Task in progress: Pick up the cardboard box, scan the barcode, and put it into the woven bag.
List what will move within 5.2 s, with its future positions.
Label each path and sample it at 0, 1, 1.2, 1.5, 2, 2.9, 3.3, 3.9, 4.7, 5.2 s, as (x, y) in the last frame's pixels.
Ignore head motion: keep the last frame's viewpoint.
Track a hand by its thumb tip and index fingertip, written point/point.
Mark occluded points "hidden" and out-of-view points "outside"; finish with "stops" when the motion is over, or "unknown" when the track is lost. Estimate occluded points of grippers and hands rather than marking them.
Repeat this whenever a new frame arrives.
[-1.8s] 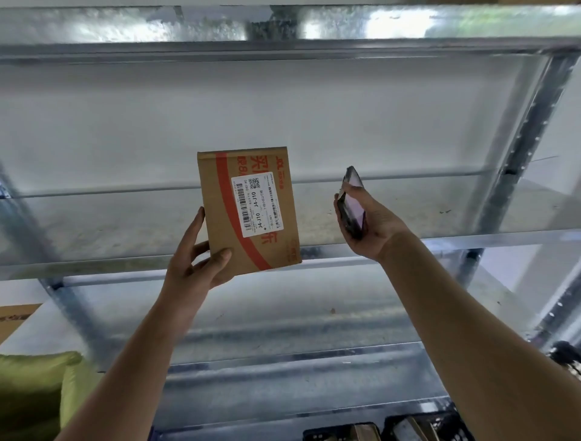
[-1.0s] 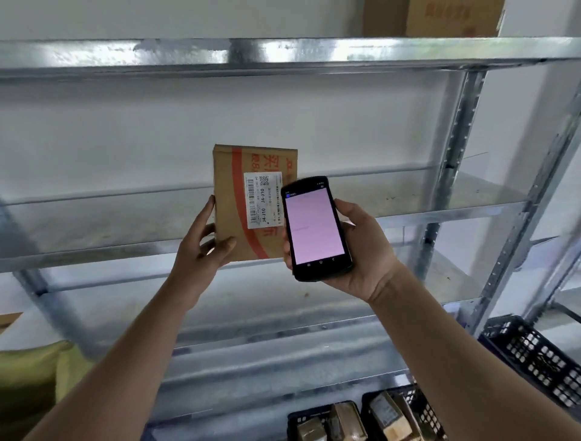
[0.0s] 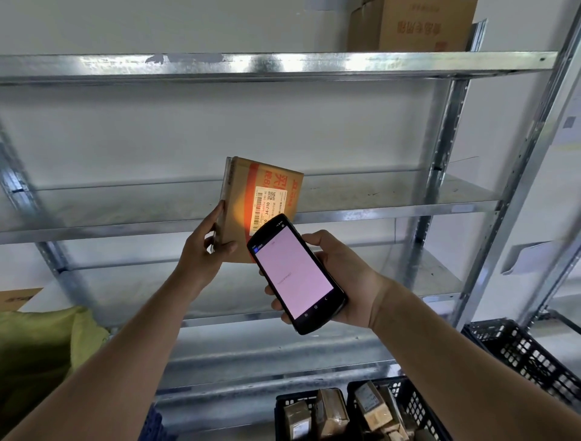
cardboard box with red stripe: (259, 207) (253, 201) (250, 201) (203, 219) (64, 285) (9, 403) outside outside hidden hidden
black handheld barcode scanner: (296, 274) (307, 259) (311, 257) (270, 236) (87, 262) (0, 324) (15, 337) (141, 351) (338, 406) (367, 440)
left hand: (238, 241)/(221, 203) (234, 232)/(217, 194) (233, 232)/(214, 195) (196, 253)/(172, 223) (22, 327)/outside outside outside (119, 341)/(131, 341) (289, 391)/(289, 390) (320, 440)/(323, 438)
right hand: (297, 238)/(266, 271) (309, 225)/(274, 258) (313, 223)/(279, 255) (288, 214)/(249, 219) (102, 242)/(68, 253) (10, 308)/outside (28, 321)/(2, 332) (159, 339)/(136, 340) (356, 401)/(329, 399) (380, 438)/(356, 431)

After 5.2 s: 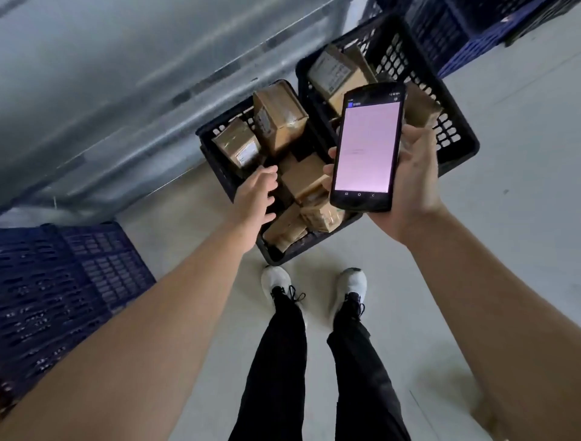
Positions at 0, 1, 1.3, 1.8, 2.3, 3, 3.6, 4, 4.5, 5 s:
black handheld barcode scanner: (368, 147) (374, 189) (382, 162) hidden hidden hidden hidden hidden hidden hidden
small cardboard box with black print: (322, 212) (320, 203) (296, 165) hidden hidden hidden hidden hidden hidden hidden
left hand: (273, 174)/(279, 167) (309, 199)/(308, 204) (264, 169)/(269, 176) unknown
right hand: (397, 130)/(342, 138) (389, 180)/(356, 185) (411, 147)/(351, 164) unknown

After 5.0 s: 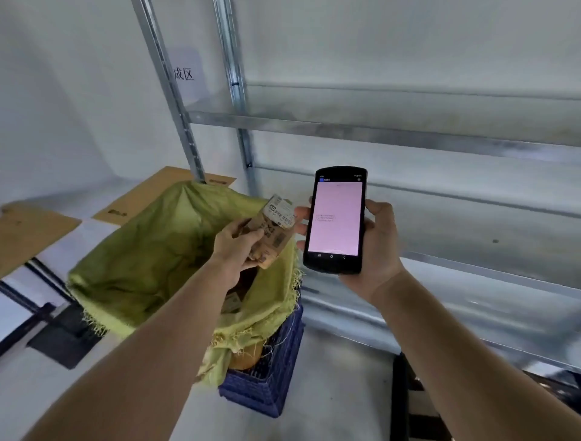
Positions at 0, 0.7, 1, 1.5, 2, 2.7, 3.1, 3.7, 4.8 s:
black handheld barcode scanner: (335, 219) (285, 228) (339, 243) (520, 342) outside (549, 426) (508, 422) (509, 430) outside
taped cardboard box with handwritten label: (470, 378) (470, 378) (470, 378) (470, 378) (470, 378) (470, 378) (474, 381) (468, 383) outside
left hand: (262, 234)/(254, 222) (232, 241)/(230, 240) (301, 225)/(306, 227) (461, 290)/(468, 295) (541, 333)/(547, 339) (507, 361)/(503, 363) (484, 385)/(488, 370) (490, 392)/(478, 363) (564, 335)/(580, 360)
right hand: (356, 203)/(314, 204) (299, 216)/(277, 215) (360, 236)/(331, 228) (566, 349)/(510, 319) outside (573, 434)/(536, 408) (525, 425)/(498, 407) (526, 433)/(500, 414) outside

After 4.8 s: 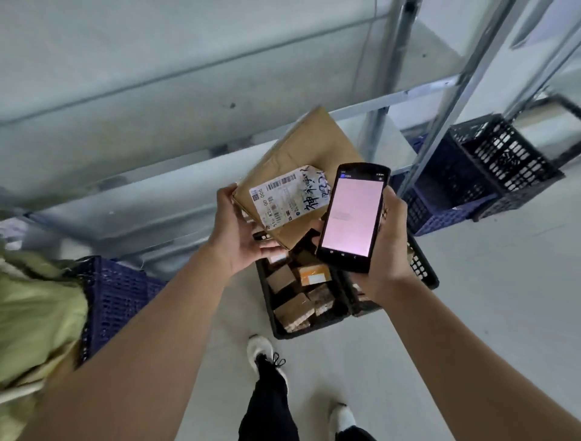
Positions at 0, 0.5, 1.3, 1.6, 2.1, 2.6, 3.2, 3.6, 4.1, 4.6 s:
black handheld barcode scanner: (353, 216) (389, 59) hidden hidden hidden hidden hidden hidden hidden outside
taped cardboard box with handwritten label: (295, 177) (216, 29) outside hidden outside outside outside outside outside outside
left hand: (240, 188)/(274, 201) (58, 78)/(102, 55) unknown
right hand: (379, 186)/(329, 199) outside unknown

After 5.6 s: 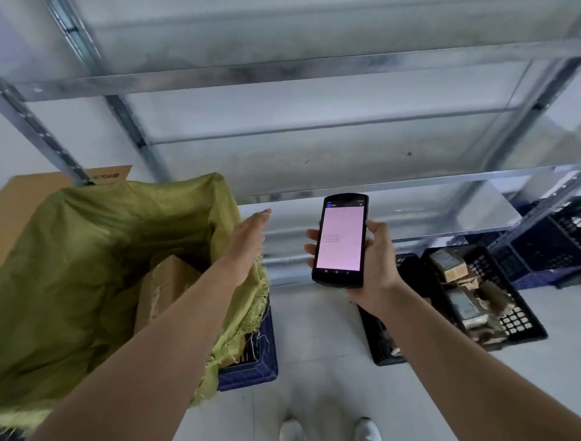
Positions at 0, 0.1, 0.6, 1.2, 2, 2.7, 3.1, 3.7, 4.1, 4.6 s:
black handheld barcode scanner: (340, 240) (372, 244) (523, 275) (532, 278) (472, 302) (470, 300) (492, 270) outside outside hidden
small cardboard box with orange side: (420, 305) (420, 305) (420, 305) (420, 305) (422, 298) (431, 287) (450, 253) (568, 173) outside outside
left hand: (269, 215)/(269, 212) (299, 212)/(297, 211) (448, 244)/(437, 244) (460, 266)/(454, 266) (426, 311)/(420, 294) (430, 285)/(424, 277) (441, 246)/(442, 243) (543, 174)/(549, 152) outside unknown
right hand: (362, 223)/(327, 223) (398, 229)/(359, 226) (559, 267)/(507, 261) (557, 274)/(520, 270) (483, 297)/(464, 296) (481, 295)/(460, 295) (506, 265)/(478, 264) outside outside unknown

